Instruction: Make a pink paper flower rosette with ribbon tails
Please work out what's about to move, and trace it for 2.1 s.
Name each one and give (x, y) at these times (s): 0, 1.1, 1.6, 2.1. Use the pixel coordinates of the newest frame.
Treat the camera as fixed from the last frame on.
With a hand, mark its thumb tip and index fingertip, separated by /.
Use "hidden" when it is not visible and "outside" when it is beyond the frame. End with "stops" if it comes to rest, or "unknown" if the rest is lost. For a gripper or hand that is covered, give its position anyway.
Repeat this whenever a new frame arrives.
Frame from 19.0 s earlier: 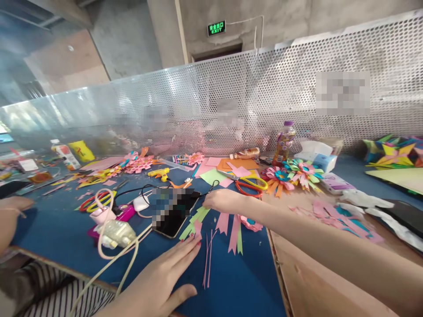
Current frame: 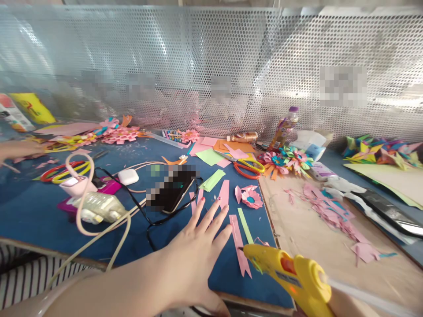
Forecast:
yellow hot glue gun: hidden hidden (285, 264) (304, 231)
left hand: (231, 309)/(234, 227) (245, 316)/(236, 227) (241, 316)/(235, 227) (241, 271)/(231, 232)

